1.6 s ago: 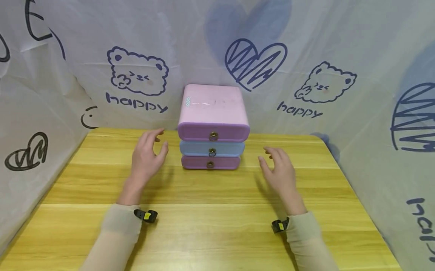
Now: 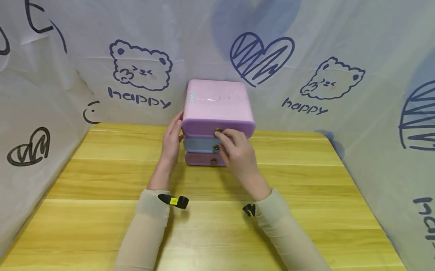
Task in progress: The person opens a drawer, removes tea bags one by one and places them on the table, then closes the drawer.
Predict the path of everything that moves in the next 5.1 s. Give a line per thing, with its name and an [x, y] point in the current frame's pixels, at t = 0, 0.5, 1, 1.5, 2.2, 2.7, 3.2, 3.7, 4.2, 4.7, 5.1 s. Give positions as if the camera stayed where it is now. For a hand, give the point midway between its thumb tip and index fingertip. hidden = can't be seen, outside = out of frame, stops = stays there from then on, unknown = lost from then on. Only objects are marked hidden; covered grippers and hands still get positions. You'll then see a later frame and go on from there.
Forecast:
purple drawer with metal ring pull: [215, 127] [215, 127] [215, 126] [215, 127] [215, 127] [216, 128] [216, 132] [216, 136] [215, 144] [216, 149] [216, 151]
right hand: [218, 137] [214, 136] [213, 134] [214, 135] [213, 134] [214, 136] [214, 141] [213, 146] [212, 155] [213, 160] [214, 163]

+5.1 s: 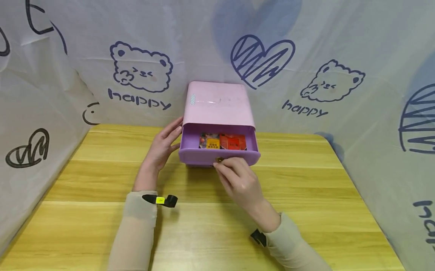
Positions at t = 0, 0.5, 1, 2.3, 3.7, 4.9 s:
purple drawer with metal ring pull: [217, 153] [216, 159] [217, 163] stops
red and black tea bag packet: [233, 142] [233, 142] [233, 142] [233, 142] [231, 152] [228, 151]
right hand: [214, 165] [213, 171] [214, 176] [229, 164] [229, 152] [227, 152]

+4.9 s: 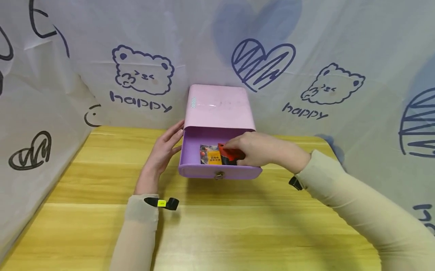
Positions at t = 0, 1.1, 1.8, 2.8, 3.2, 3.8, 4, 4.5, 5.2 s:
red and black tea bag packet: [229, 154] [234, 138] [253, 139] [265, 149] [264, 148] [264, 153] [264, 154] [262, 151] [262, 150]
right hand: [227, 154] [233, 140] [249, 137] [265, 146] [264, 147] [262, 151] [261, 153] [259, 151] [259, 148]

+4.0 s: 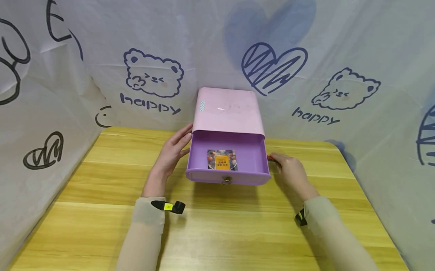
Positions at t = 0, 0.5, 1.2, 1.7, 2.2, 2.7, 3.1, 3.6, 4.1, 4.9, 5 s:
red and black tea bag packet: [273, 159] [271, 156] [270, 154] [271, 152] [271, 150] [274, 150] [274, 150] [274, 150] [274, 150] hidden hidden
right hand: [269, 157] [267, 155] [267, 152] [262, 149] [263, 149] [266, 146] [270, 141] [269, 136] [261, 135] [235, 151] [233, 153]

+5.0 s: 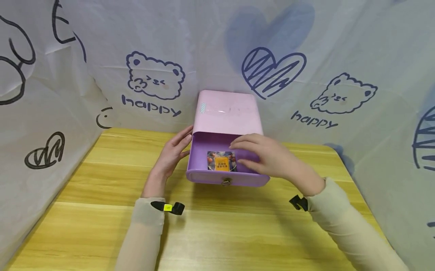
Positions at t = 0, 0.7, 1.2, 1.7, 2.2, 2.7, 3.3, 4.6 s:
patterned tea bag packet with yellow label: [222, 161] [222, 161] [222, 161] [221, 163] [221, 162] [221, 160] [222, 156] [235, 151]
right hand: [233, 155] [226, 163] [223, 165] [221, 165] [219, 164] [219, 161] [223, 156] [239, 151]

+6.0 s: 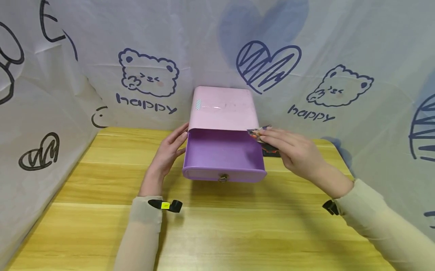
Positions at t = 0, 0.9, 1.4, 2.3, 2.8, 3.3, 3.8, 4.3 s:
patterned tea bag packet with yellow label: [262, 139] [288, 135] [296, 139] [291, 148] [289, 153] [289, 153] [288, 150] [288, 149]
right hand: [265, 140] [289, 138] [295, 141] [288, 149] [287, 153] [285, 155] [285, 154] [283, 152]

